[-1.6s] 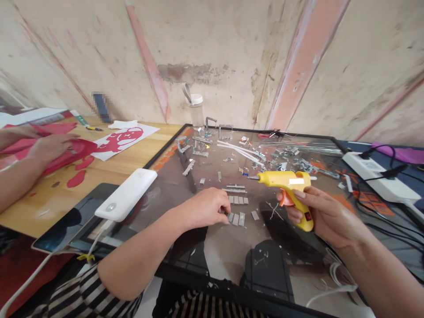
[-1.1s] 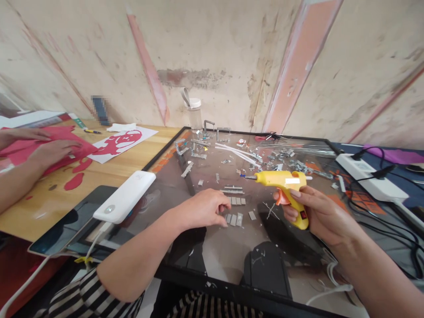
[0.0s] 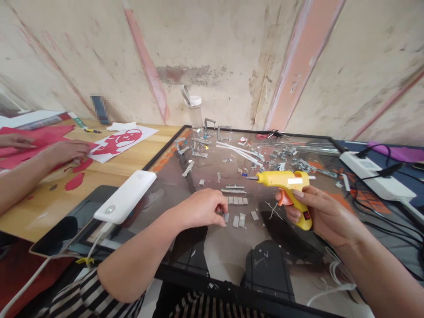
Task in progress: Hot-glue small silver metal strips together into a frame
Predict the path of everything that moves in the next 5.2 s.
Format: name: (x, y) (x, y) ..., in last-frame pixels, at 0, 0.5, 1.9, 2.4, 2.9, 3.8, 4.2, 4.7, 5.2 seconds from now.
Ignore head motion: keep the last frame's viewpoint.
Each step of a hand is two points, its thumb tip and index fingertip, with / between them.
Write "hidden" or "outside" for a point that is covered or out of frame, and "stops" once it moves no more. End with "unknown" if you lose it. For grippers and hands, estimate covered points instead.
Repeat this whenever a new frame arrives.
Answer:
yellow hot glue gun: (288, 186) (289, 186) (284, 191) (281, 191) (280, 191) (280, 191) (279, 191) (276, 193) (276, 194)
small silver metal strip: (236, 221) (236, 221) (237, 192) (230, 181) (233, 189) (231, 183) (230, 185) (231, 189) (232, 188)
left hand: (224, 226)/(224, 217) (237, 234)/(237, 218) (239, 198)/(237, 190) (225, 179)/(232, 185) (234, 193)/(235, 185) (227, 184)/(225, 180) (228, 187)/(228, 180) (229, 187)/(230, 181) (230, 187)/(234, 180)
right hand: (292, 192)/(287, 198) (293, 192)/(288, 197) (290, 195)/(282, 201) (286, 195)/(281, 202) (285, 195)/(279, 203) (284, 194)/(279, 201) (284, 195)/(278, 201) (281, 197)/(278, 203) (280, 198)/(276, 205)

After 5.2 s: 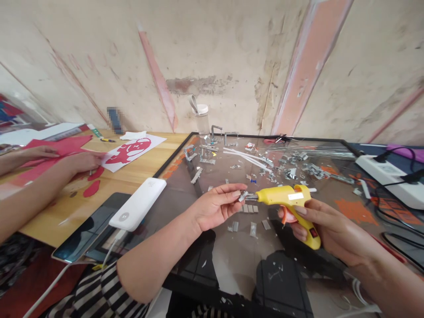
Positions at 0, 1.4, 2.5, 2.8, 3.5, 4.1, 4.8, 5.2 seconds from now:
small silver metal strip: (242, 196) (249, 198) (248, 197) (251, 201) (248, 198) (248, 199) (245, 195) (245, 194)
left hand: (240, 195)/(244, 188) (252, 209)/(245, 194) (250, 207)/(245, 194) (253, 211)/(247, 196) (251, 209)/(245, 193) (251, 209)/(245, 195) (248, 203)/(244, 191) (247, 203)/(243, 191)

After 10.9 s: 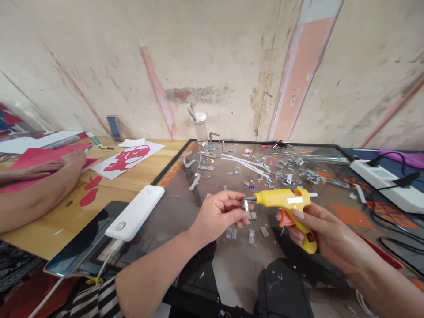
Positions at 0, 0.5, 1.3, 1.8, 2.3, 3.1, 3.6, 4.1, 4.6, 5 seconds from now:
small silver metal strip: (246, 205) (243, 200) (246, 206) (243, 199) (242, 199) (246, 205) (243, 200) (228, 221) (224, 229) (225, 231)
left hand: (248, 212)/(244, 200) (245, 208)/(243, 197) (249, 211)/(246, 199) (245, 208)/(243, 197) (244, 209)/(243, 197) (249, 213)/(247, 200) (246, 208)/(244, 197) (225, 227)/(232, 223) (219, 234)/(222, 233) (221, 236)/(222, 234)

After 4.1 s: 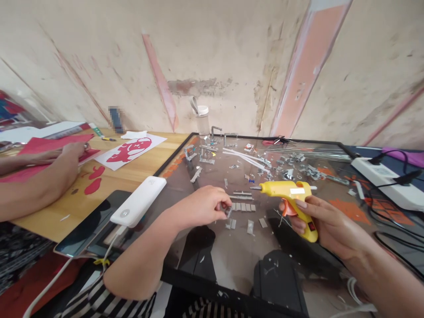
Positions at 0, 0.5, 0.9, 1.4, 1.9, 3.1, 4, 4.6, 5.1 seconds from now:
yellow hot glue gun: (291, 196) (293, 196) (291, 196) (290, 197) (291, 198) (290, 199) (288, 199) (289, 197) (305, 187)
small silver metal strip: (229, 212) (224, 220) (225, 221) (226, 220) (227, 221) (226, 222) (225, 221) (223, 221) (252, 204)
joined pair of silver metal strips: (231, 223) (231, 223) (231, 223) (231, 223) (231, 223) (231, 223) (232, 220) (231, 221) (262, 204)
left hand: (225, 217)/(231, 214) (219, 224)/(222, 223) (220, 226)/(222, 224) (224, 224)/(223, 226) (224, 223)/(229, 221) (220, 225)/(229, 225) (222, 227)/(222, 223) (225, 225)/(222, 222) (254, 208)/(250, 207)
right hand: (296, 201)/(292, 211) (297, 202)/(292, 209) (296, 202)/(292, 211) (293, 203)/(290, 211) (296, 204)/(290, 211) (293, 203)/(289, 209) (291, 204)/(287, 209) (293, 201)/(288, 204) (301, 191)/(302, 188)

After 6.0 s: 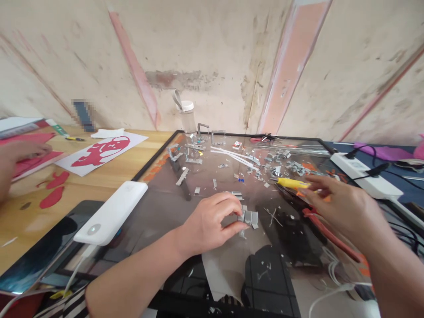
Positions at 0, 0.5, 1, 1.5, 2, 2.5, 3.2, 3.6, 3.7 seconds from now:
yellow hot glue gun: (296, 185) (308, 191) stops
small silver metal strip: (241, 216) (247, 221) (255, 214) (255, 219) (252, 227) (250, 221) (250, 224) (246, 222) (246, 222)
joined pair of silver metal strips: (251, 217) (257, 224) (266, 216) (267, 220) (261, 228) (261, 222) (260, 223) (257, 222) (257, 222)
left hand: (247, 225)/(240, 220) (250, 232)/(247, 227) (248, 230)/(248, 231) (250, 216)/(249, 222) (256, 229)/(254, 217) (247, 211)/(261, 214) (251, 224)/(262, 217) (246, 222)/(259, 216) (247, 222)/(259, 215)
right hand: (300, 194)/(302, 186) (257, 229)/(249, 214) (259, 220)/(257, 210) (258, 226)/(258, 214) (253, 231)/(248, 219) (254, 227)/(251, 216) (251, 232)/(250, 217) (257, 231)/(252, 214) (257, 230)/(253, 215)

